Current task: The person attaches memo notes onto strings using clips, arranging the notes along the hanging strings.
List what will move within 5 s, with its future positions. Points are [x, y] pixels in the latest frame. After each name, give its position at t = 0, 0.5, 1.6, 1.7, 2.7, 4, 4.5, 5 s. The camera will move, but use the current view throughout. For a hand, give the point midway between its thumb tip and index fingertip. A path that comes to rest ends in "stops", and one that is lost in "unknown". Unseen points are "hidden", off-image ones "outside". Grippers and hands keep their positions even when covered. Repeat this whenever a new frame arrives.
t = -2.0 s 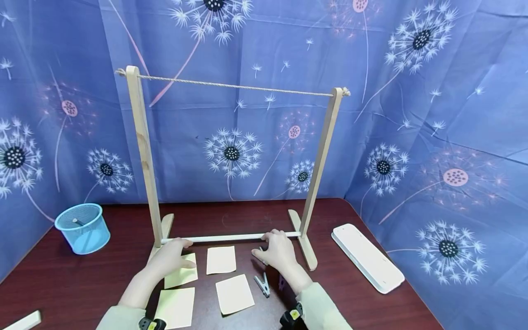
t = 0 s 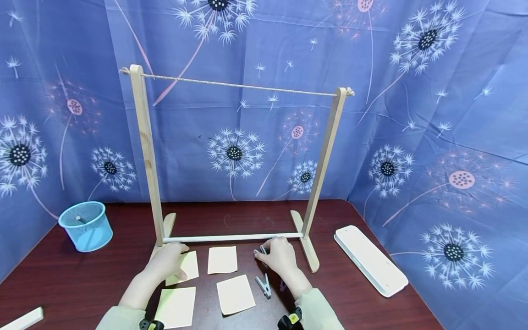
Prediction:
yellow memo note: [184, 268] [184, 267] [185, 266] [185, 266] [187, 264] [187, 260] [200, 248] [214, 236]
gray clothespin: [264, 250] [263, 249] [260, 243] [260, 242] [257, 243] [257, 242] [262, 237] [268, 229]
left hand: [190, 264] [191, 263] [193, 265] [193, 265] [194, 254] [196, 255] [207, 246] [218, 234]
right hand: [261, 252] [259, 249] [261, 243] [261, 243] [258, 244] [260, 240] [263, 235] [270, 227]

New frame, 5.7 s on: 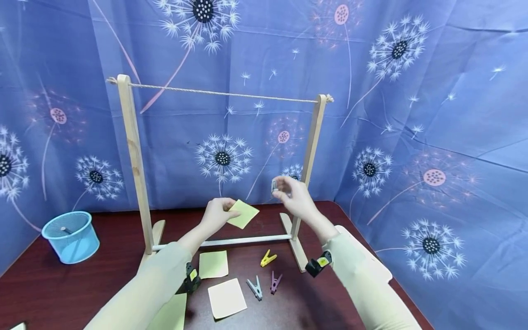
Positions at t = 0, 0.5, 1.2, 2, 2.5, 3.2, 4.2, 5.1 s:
yellow memo note: [242, 214] [258, 184] [278, 151] [289, 126] [292, 126] [290, 125] [291, 123] [288, 120]
gray clothespin: [275, 186] [277, 154] [298, 100] [305, 89] [302, 92] [297, 98] stops
left hand: [243, 210] [257, 178] [275, 145] [285, 120] [287, 120] [286, 118] [287, 116] [279, 123]
right hand: [275, 188] [278, 155] [303, 96] [311, 80] [307, 83] [302, 88] [300, 89] [304, 84]

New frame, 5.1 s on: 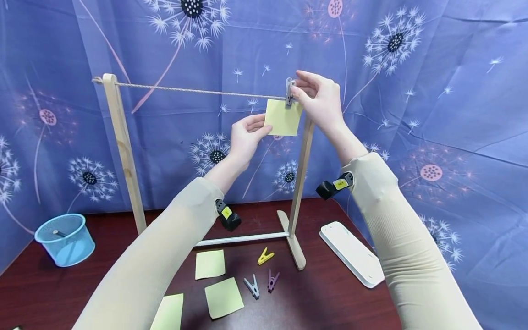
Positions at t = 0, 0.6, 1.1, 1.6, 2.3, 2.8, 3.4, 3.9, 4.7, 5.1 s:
left hand: [273, 121] [257, 148] [237, 192] [229, 231] [219, 256] [214, 259] [212, 262] [211, 265] [211, 265] [211, 260]
right hand: [297, 80] [313, 99] [292, 150] [280, 197] [270, 234] [269, 246] [269, 252] stops

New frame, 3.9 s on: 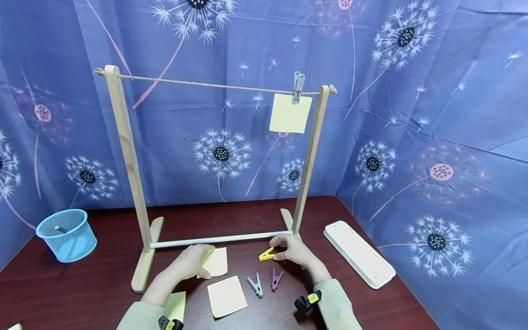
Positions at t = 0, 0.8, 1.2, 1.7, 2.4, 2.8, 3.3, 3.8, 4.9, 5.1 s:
yellow memo note: [214, 262] [213, 262] [212, 261] [212, 259] [212, 258] [212, 258] [213, 252] [212, 248] [216, 249] [218, 248]
yellow clothespin: [267, 255] [267, 254] [267, 254] [267, 254] [266, 252] [266, 244] [268, 240] stops
left hand: [215, 263] [214, 263] [215, 258] [216, 249] [216, 250] [214, 251] [214, 248] [212, 246] [215, 245] [217, 243]
right hand: [274, 251] [275, 251] [275, 251] [275, 252] [274, 252] [276, 244] [278, 239] [277, 235] stops

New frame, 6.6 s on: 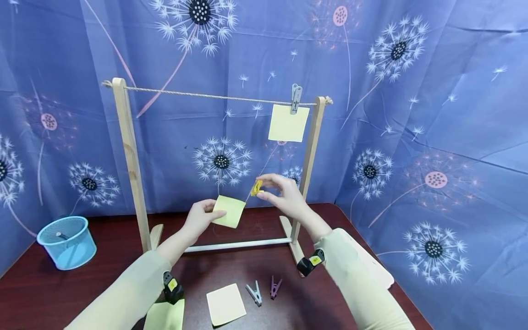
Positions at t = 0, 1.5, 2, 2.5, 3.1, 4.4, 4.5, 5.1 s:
yellow memo note: [229, 211] [242, 128] [250, 127] [254, 127] [251, 127] stops
yellow clothespin: [257, 188] [261, 76] [262, 86] [259, 93] [259, 100] stops
left hand: [228, 209] [241, 127] [248, 125] [253, 124] [250, 124] [251, 123] [251, 123] [246, 127]
right hand: [260, 187] [265, 67] [265, 73] [260, 81] [259, 87] [258, 92] [258, 92] [258, 87]

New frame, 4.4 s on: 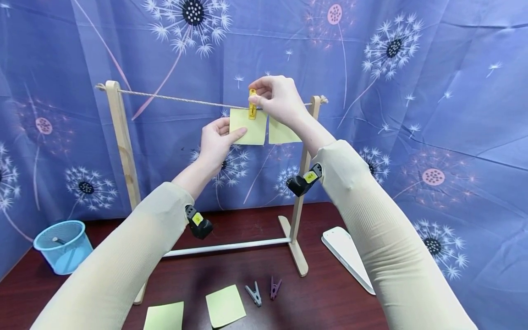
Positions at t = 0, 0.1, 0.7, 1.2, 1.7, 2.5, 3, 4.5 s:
left hand: [247, 123] [247, 123] [242, 128] [237, 134] [233, 143] [220, 211] [199, 254] [175, 313]
right hand: [253, 93] [253, 92] [252, 87] [254, 84] [267, 82] [277, 159] [272, 214] [275, 273]

